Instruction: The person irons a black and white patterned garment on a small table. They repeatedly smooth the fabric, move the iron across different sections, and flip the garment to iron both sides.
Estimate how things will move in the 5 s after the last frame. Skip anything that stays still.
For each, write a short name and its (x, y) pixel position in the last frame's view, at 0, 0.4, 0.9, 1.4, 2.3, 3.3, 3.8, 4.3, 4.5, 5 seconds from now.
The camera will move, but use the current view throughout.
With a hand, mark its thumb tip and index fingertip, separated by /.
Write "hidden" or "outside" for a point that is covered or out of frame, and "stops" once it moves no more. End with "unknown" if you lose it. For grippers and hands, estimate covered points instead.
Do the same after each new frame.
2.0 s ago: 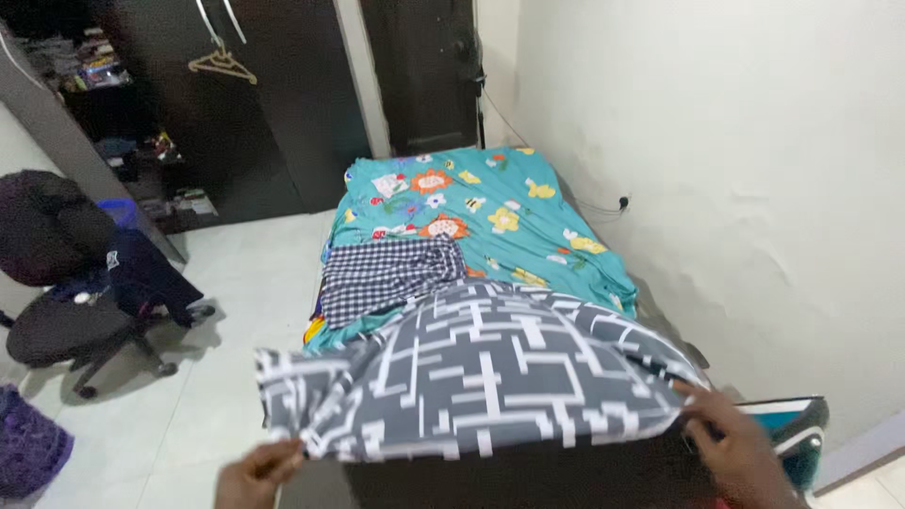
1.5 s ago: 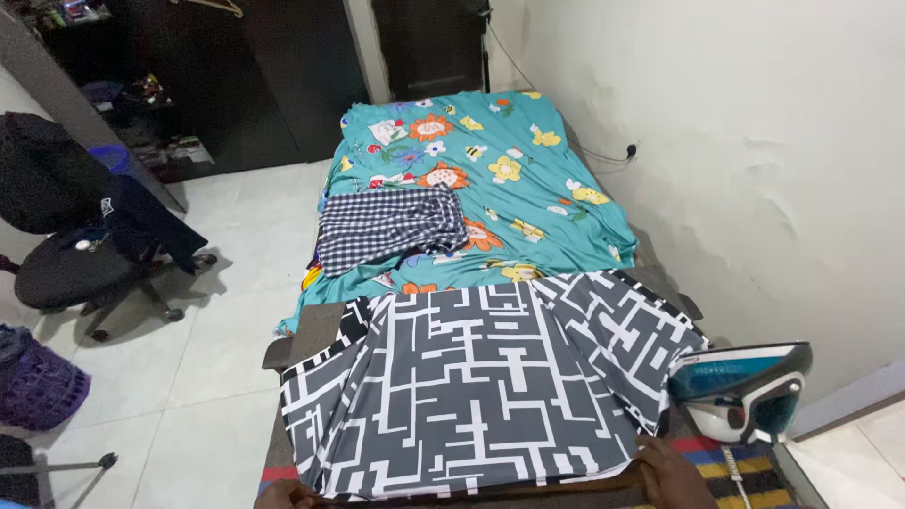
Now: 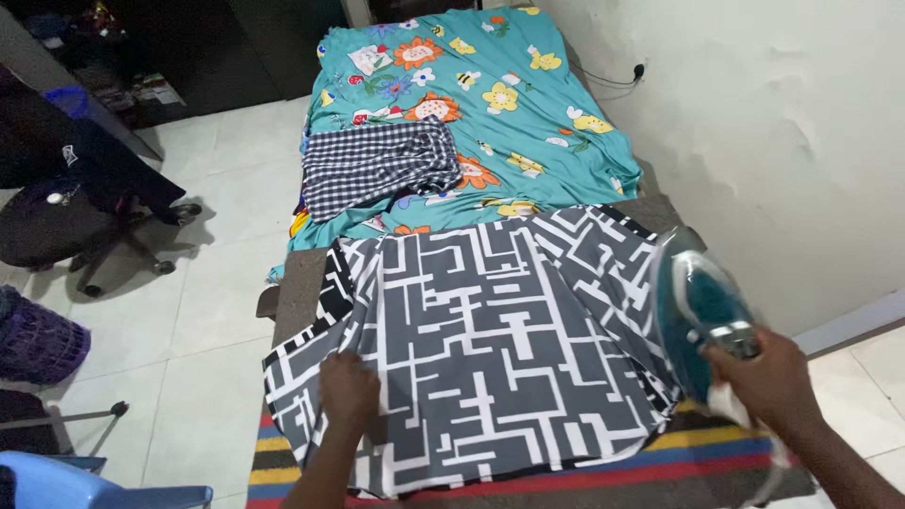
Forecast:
black and white patterned shirt: (474, 353) (474, 353) (487, 341) (481, 352) (483, 341) (483, 341) (483, 341) (491, 347) (498, 338) (493, 345)
teal and white steam iron: (704, 325) (535, 378) (481, 299) (387, 198) (403, 293) (481, 379) (592, 370) (498, 401) (463, 393) (433, 423)
left hand: (363, 373)/(357, 360) (367, 286)/(365, 277) (372, 254)/(363, 259) (347, 239)/(348, 254) (372, 288)/(377, 269) (376, 376)/(358, 344) (348, 431)/(328, 438) (336, 437)/(332, 448) (350, 433)/(338, 446) (383, 375)/(386, 369)
right hand: (702, 350)/(721, 359) (570, 439)/(582, 429) (534, 367)/(565, 384) (449, 291)/(473, 291) (415, 393)/(447, 381) (493, 440)/(519, 419) (569, 343)/(605, 344) (492, 412)/(509, 386) (443, 383)/(473, 367) (404, 446)/(434, 424)

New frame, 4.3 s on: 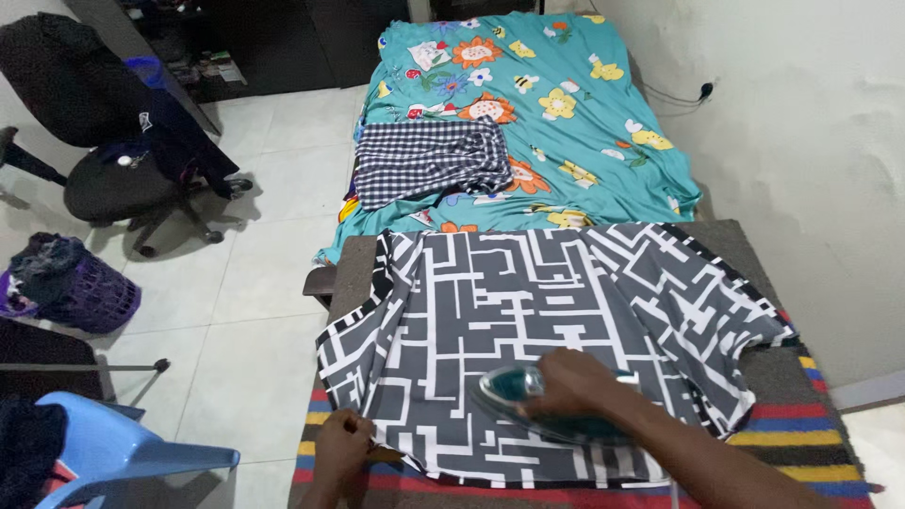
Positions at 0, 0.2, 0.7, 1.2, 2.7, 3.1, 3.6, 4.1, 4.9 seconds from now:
teal and white steam iron: (554, 403) (519, 392) (481, 425) (671, 422) (561, 279) (551, 350) (661, 403) (645, 399) (498, 423)
left hand: (369, 417)/(364, 428) (382, 416)/(369, 426) (419, 364)/(421, 359) (431, 372)/(427, 354) (447, 279)/(430, 259) (448, 287)/(433, 268) (441, 351)/(423, 318) (438, 379)/(417, 345) (397, 403)/(395, 384)
right hand: (526, 414)/(543, 391) (479, 380)/(509, 368) (437, 435)/(466, 418) (646, 370)/(682, 397) (530, 252)/(563, 256) (517, 351)/(544, 359) (633, 365)/(659, 387) (610, 379)/(651, 375) (480, 457)/(498, 419)

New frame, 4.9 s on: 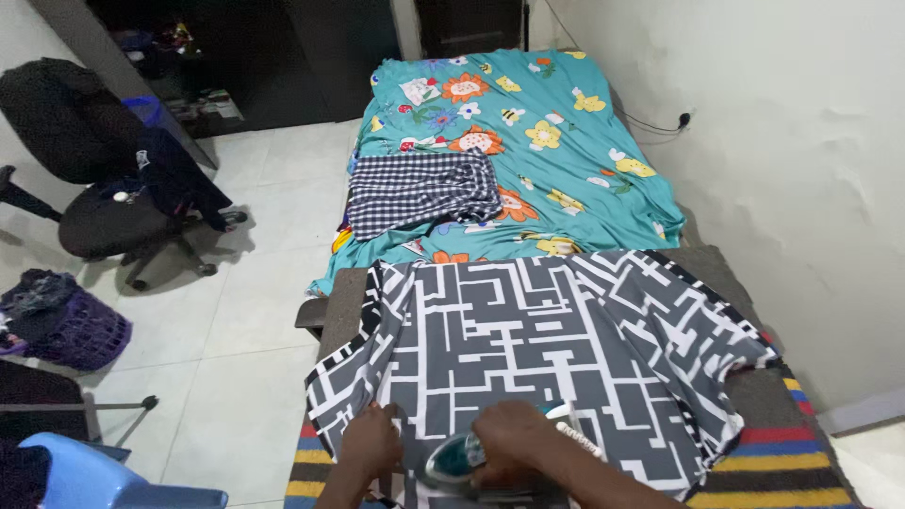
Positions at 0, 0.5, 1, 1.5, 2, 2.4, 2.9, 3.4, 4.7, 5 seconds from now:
teal and white steam iron: (498, 455) (473, 451) (569, 444) (660, 459) (661, 457) (793, 423) (850, 454) (859, 434) (859, 434) (841, 423)
left hand: (394, 435)/(392, 415) (393, 428)/(394, 406) (414, 428)/(406, 414) (415, 424)/(405, 403) (415, 415)/(389, 389) (507, 416)/(489, 374) (518, 431)/(488, 386) (449, 434)/(438, 411) (417, 444)/(405, 424) (448, 395)/(445, 374)
right hand: (479, 491)/(498, 451) (455, 479)/(478, 454) (529, 419)/(559, 415) (617, 439)/(657, 443) (620, 446)/(654, 441) (765, 435)/(785, 456) (802, 480)/(823, 494) (704, 471)/(728, 476) (777, 472)/(807, 494) (778, 442)/(828, 466)

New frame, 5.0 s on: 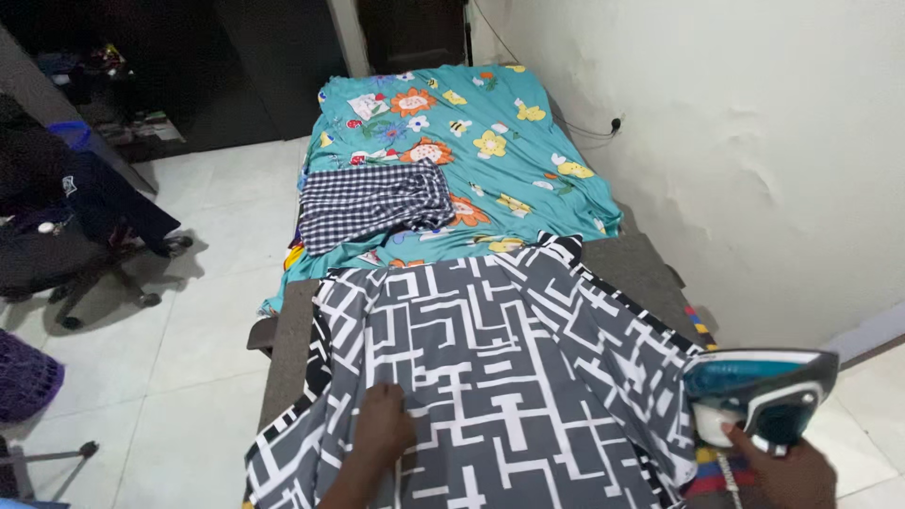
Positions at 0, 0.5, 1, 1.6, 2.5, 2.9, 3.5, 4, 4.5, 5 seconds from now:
black and white patterned shirt: (474, 393) (474, 393) (474, 368) (484, 367) (477, 384) stops
teal and white steam iron: (759, 396) (570, 441) (464, 361) (399, 274) (497, 307) (523, 334) (494, 420) (611, 431) (584, 451) (537, 491)
left hand: (403, 415)/(400, 393) (378, 329)/(370, 315) (343, 296)/(338, 303) (339, 294)/(338, 306) (383, 333)/(390, 302) (395, 341)/(382, 307) (416, 389)/(389, 355) (422, 422)/(382, 381) (420, 460)/(360, 420) (401, 497)/(342, 438)
right hand: (712, 419)/(756, 435) (598, 468)/(617, 462) (472, 380)/(487, 401) (393, 287)/(424, 286) (492, 303)/(523, 308) (510, 322)/(534, 335) (480, 432)/(507, 425) (564, 401)/(592, 415) (536, 443)/(567, 424) outside/(536, 486)

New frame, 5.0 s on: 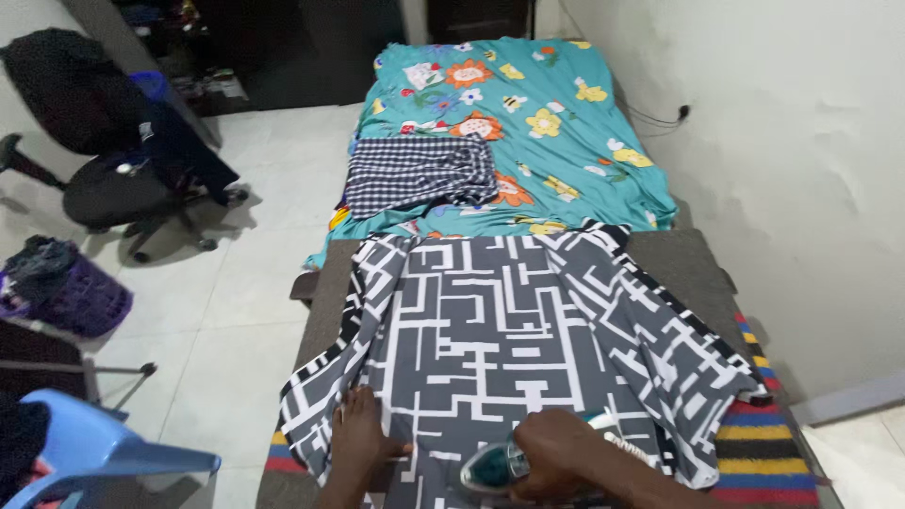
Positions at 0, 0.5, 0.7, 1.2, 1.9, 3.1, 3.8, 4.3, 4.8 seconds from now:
teal and white steam iron: (537, 460) (487, 425) (470, 464) (602, 437) (509, 425) (607, 389) (630, 431) (630, 426) (599, 417)
left hand: (412, 450)/(364, 388) (386, 460)/(347, 405) (390, 401)/(382, 393) (429, 374)/(412, 343) (423, 297)/(411, 277) (421, 304)/(404, 284) (423, 353)/(406, 323) (439, 407)/(388, 364) (414, 429)/(379, 354)
right hand: (521, 497)/(540, 460) (444, 443)/(463, 418) (431, 493)/(454, 460) (569, 394)/(594, 415) (492, 429)/(496, 419) (591, 343)/(625, 370) (608, 387)/(643, 409) (597, 382)/(630, 396) (561, 395)/(594, 391)

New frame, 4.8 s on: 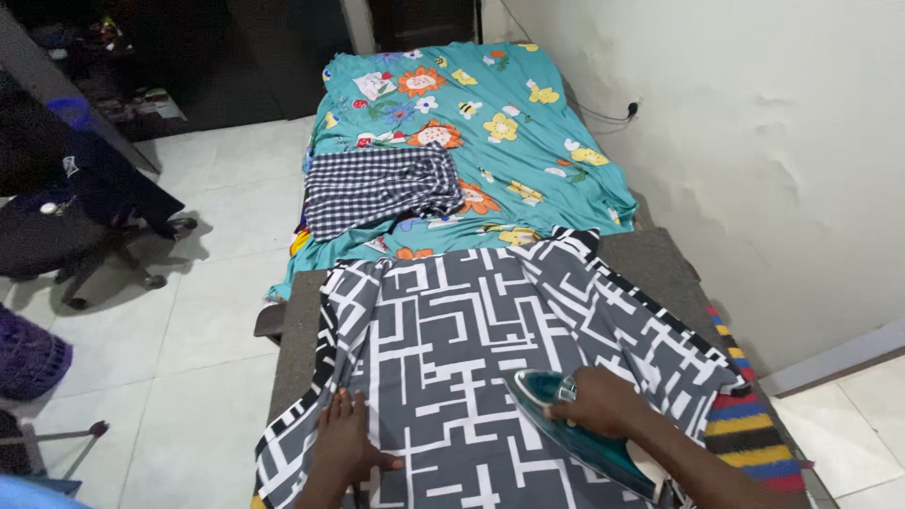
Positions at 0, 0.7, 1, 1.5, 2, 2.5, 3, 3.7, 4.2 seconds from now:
black and white patterned shirt: (481, 382) (487, 383) (481, 381) (481, 370) (481, 370) (481, 370) (481, 370) (481, 361) (482, 348)
teal and white steam iron: (587, 431) (446, 406) (465, 416) (632, 399) (740, 431) outside outside outside outside
left hand: (399, 466)/(355, 387) (377, 392)/(355, 370) (387, 424)/(363, 384) (390, 434)/(363, 389) (395, 423)/(356, 388) (488, 426)/(480, 390) (507, 434)/(497, 373) (514, 445)/(500, 379) (551, 297)/(526, 233)
right hand: (548, 413)/(580, 404) (441, 444)/(459, 413) (443, 464)/(468, 445) (577, 387)/(613, 400) (598, 410)/(629, 425) (775, 440)/(781, 428) (742, 483)/(784, 499) (647, 385)/(644, 388) (606, 243)/(594, 248)

